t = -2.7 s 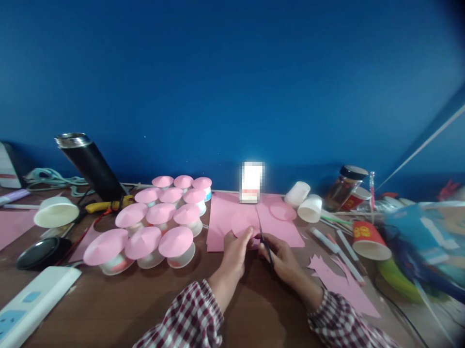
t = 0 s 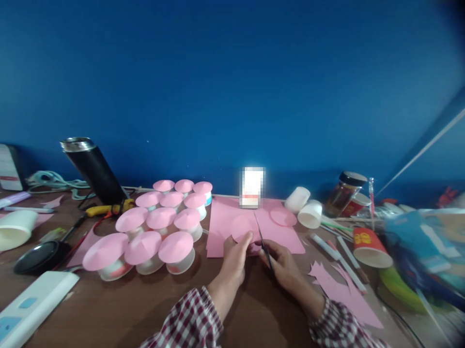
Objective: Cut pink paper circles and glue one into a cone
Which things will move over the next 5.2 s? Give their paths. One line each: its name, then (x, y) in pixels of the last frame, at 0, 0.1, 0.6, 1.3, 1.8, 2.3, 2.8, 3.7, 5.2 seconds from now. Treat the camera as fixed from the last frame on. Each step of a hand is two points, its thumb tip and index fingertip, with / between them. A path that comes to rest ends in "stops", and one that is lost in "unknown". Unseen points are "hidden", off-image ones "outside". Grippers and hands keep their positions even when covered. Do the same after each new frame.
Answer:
right hand: (259, 249)/(253, 243) (259, 249)/(253, 244) (259, 250)/(255, 251) (258, 252)/(255, 249) (257, 251)/(254, 252) (258, 251)/(254, 248) (259, 251)/(255, 250) (258, 252)/(255, 255) (258, 252)/(255, 249)

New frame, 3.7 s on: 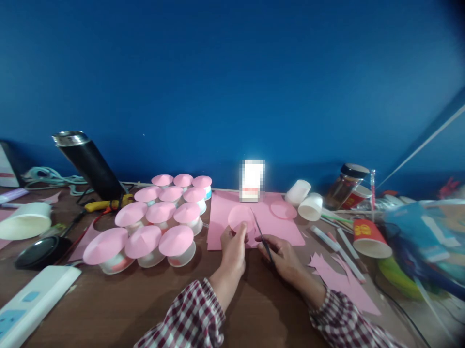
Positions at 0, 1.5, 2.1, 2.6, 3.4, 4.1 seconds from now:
black-handled scissors: (264, 241) (265, 241) (265, 241) (265, 240) (264, 241) (275, 234)
right hand: (258, 244)/(256, 247) (258, 244)/(255, 241) (258, 244)/(255, 241) (258, 244)/(255, 243) (258, 246)/(255, 247) (267, 235)/(268, 228)

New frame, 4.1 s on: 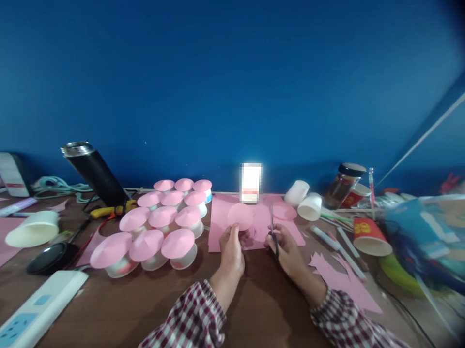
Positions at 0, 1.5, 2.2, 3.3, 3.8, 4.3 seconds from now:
black-handled scissors: (274, 235) (267, 234) (263, 263) (258, 272) stops
pink paper circle: (240, 217) (281, 210) stops
left hand: (241, 223)/(240, 229) (286, 244)/(291, 235) (263, 276)/(266, 262) (259, 270)/(257, 271) (260, 271)/(259, 270) (259, 271)/(260, 261)
right hand: (266, 236)/(267, 229) (266, 244)/(262, 245) (267, 277)/(258, 256) (280, 263)/(273, 242) unknown

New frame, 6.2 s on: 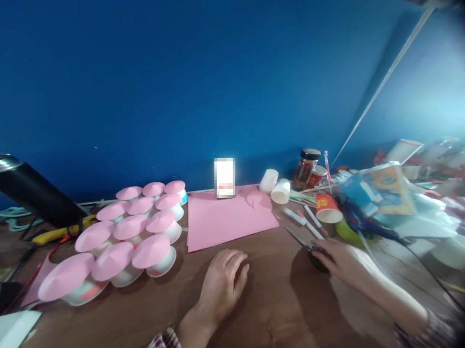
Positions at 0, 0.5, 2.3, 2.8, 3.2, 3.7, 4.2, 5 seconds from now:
pink paper circle: (256, 198) (256, 198) (249, 197) (250, 198) (251, 198) (252, 199) (250, 206) (236, 243)
pink paper circle: (262, 203) (262, 203) (262, 203) (257, 206) (256, 205) (254, 204) (250, 211) (238, 248)
left hand: (245, 266)/(249, 258) (245, 268)/(251, 261) (245, 268)/(250, 262) (246, 268)/(250, 262) (245, 268)/(250, 263) (245, 270)/(250, 265) (237, 261)/(241, 248) (227, 258)/(229, 243)
right hand: (316, 249)/(314, 244) (299, 212)/(296, 201) (255, 198)/(243, 196) (258, 199)/(245, 197) unknown

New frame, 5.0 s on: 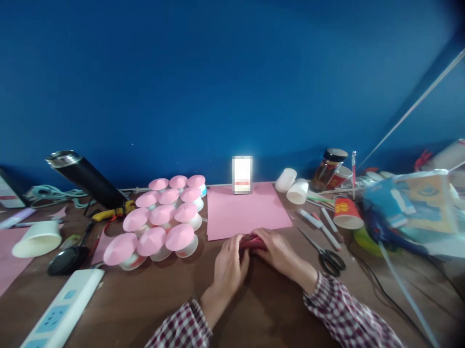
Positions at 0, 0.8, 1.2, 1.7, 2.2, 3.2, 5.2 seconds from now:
pink paper circle: (251, 240) (254, 242) (253, 242) (249, 236) (249, 235) (266, 213) (245, 233)
pink paper circle: (253, 245) (254, 246) (255, 246) (252, 240) (254, 239) (267, 217) (263, 217)
left hand: (242, 251)/(245, 238) (241, 249)/(245, 245) (244, 244)/(245, 250) (243, 238)/(243, 241) (242, 235)/(240, 234) (234, 231)/(239, 231) (243, 237)/(242, 234)
right hand: (256, 250)/(252, 239) (261, 247)/(253, 244) (258, 242)/(256, 235) (257, 240)/(257, 235) (259, 237)/(258, 234) (274, 215)/(274, 209) unknown

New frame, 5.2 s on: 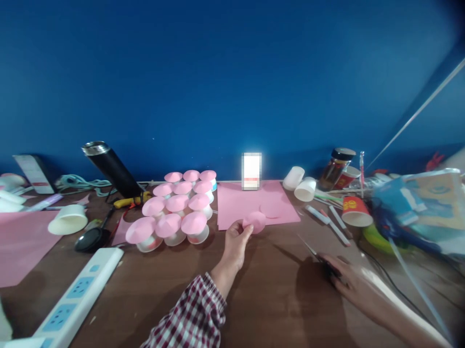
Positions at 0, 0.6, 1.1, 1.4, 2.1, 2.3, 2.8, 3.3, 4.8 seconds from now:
black-handled scissors: hidden (277, 230) (274, 235) (273, 238) (267, 236) stops
pink paper circle: (254, 221) (248, 221) (242, 210) (247, 211) (249, 214) stops
left hand: (253, 224)/(251, 223) (250, 223)/(247, 220) (241, 214)/(235, 214) (243, 214)/(236, 215) (248, 217)/(245, 218) (248, 216)/(244, 219) (248, 217)/(245, 218) (247, 217)/(244, 218) (245, 217)/(241, 219)

